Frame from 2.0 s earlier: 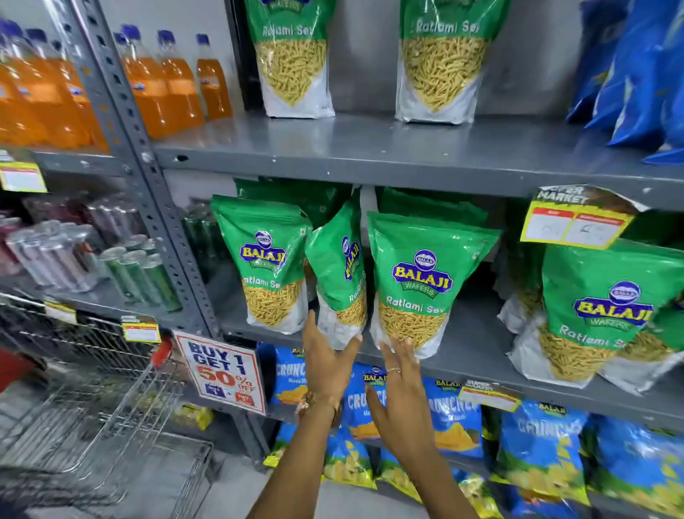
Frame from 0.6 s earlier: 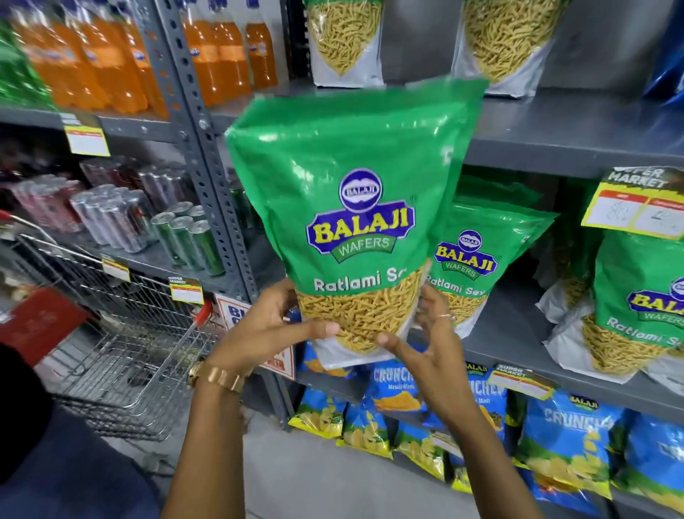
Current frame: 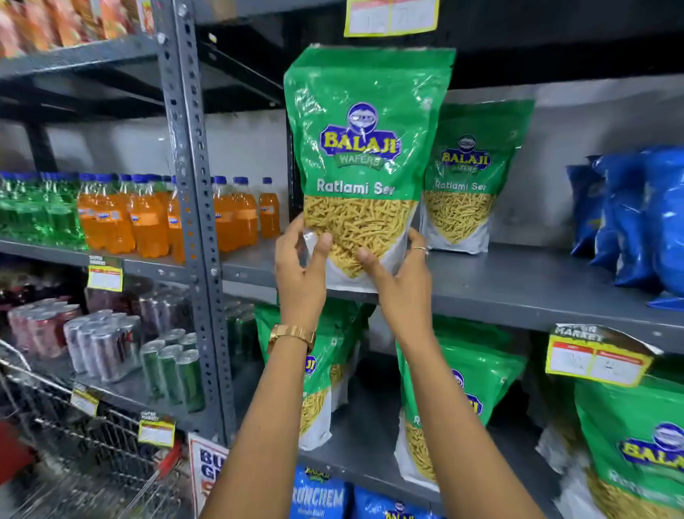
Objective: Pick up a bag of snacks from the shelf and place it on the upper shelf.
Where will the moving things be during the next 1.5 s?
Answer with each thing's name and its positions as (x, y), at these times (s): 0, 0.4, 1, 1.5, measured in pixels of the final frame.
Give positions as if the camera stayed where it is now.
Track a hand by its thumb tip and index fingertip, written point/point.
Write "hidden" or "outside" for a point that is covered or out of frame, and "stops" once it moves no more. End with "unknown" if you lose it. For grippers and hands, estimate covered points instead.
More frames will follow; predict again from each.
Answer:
green Balaji Ratlami Sev bag: (363, 166) (342, 170) (318, 169) (311, 170)
left hand: (328, 234)/(309, 213) (326, 233)/(300, 209) (300, 230)/(278, 212) (294, 230)/(272, 210)
right hand: (357, 247)/(400, 225) (341, 234)/(382, 220) (327, 246)/(356, 208) (328, 249)/(350, 207)

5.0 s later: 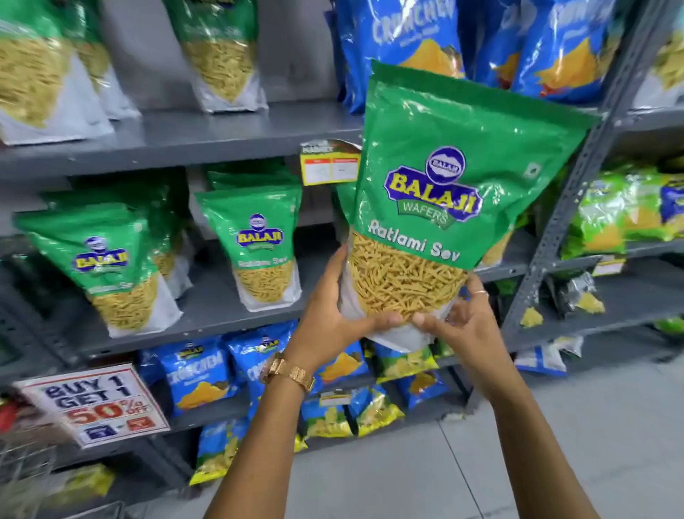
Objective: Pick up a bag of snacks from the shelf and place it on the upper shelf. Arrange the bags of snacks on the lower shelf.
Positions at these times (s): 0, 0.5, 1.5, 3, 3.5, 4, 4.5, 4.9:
green Balaji Ratlami Sev bag: (433, 209) (262, 36) (196, 21) (212, 20) (199, 8) (210, 53) stops
green Balaji Ratlami Sev bag: (109, 270) (109, 270) (109, 270) (109, 270) (109, 270) (109, 270) (124, 275) (127, 279)
left hand: (400, 318)/(358, 244) (268, 180)/(200, 117) (216, 95)/(164, 54) (216, 113)/(173, 78) (200, 100)/(155, 61) (73, 279)/(58, 276) (68, 277)/(112, 269) (89, 288)/(122, 285)
right hand: (415, 324)/(438, 272) (287, 176)/(303, 125) (224, 87)/(242, 53) (239, 92)/(255, 74) (237, 77)/(246, 64) (185, 250)/(195, 258) (159, 255)/(158, 266) (166, 265)/(175, 270)

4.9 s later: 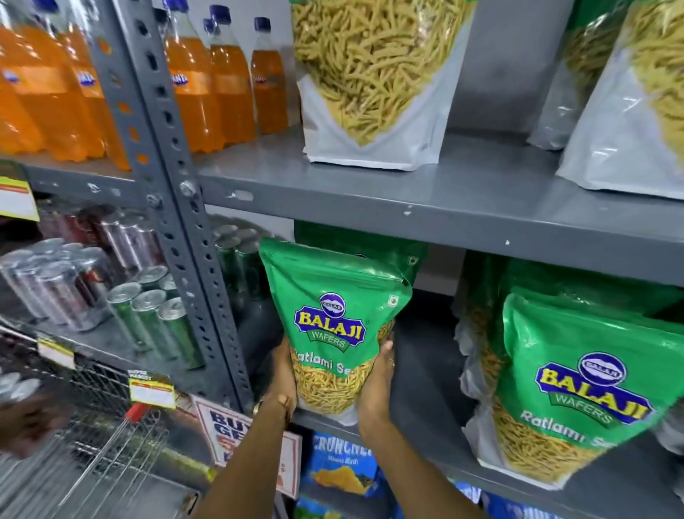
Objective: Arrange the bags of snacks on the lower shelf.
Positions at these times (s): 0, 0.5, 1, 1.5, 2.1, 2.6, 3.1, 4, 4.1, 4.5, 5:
green Balaji Ratlami Sev bag: (582, 394) (582, 394) (582, 394) (558, 393) (543, 389) (534, 397) stops
left hand: (292, 329)/(322, 336) (285, 383)/(273, 371) (507, 469)/(481, 429) (492, 355)/(493, 348) (483, 361)/(520, 369) (508, 433)/(457, 399) outside outside outside outside outside
right hand: (386, 340)/(379, 333) (439, 431)/(422, 405) (681, 503)/(651, 500) (627, 384)/(571, 370) (607, 382)/(556, 379) outside/(637, 439) outside outside outside outside outside

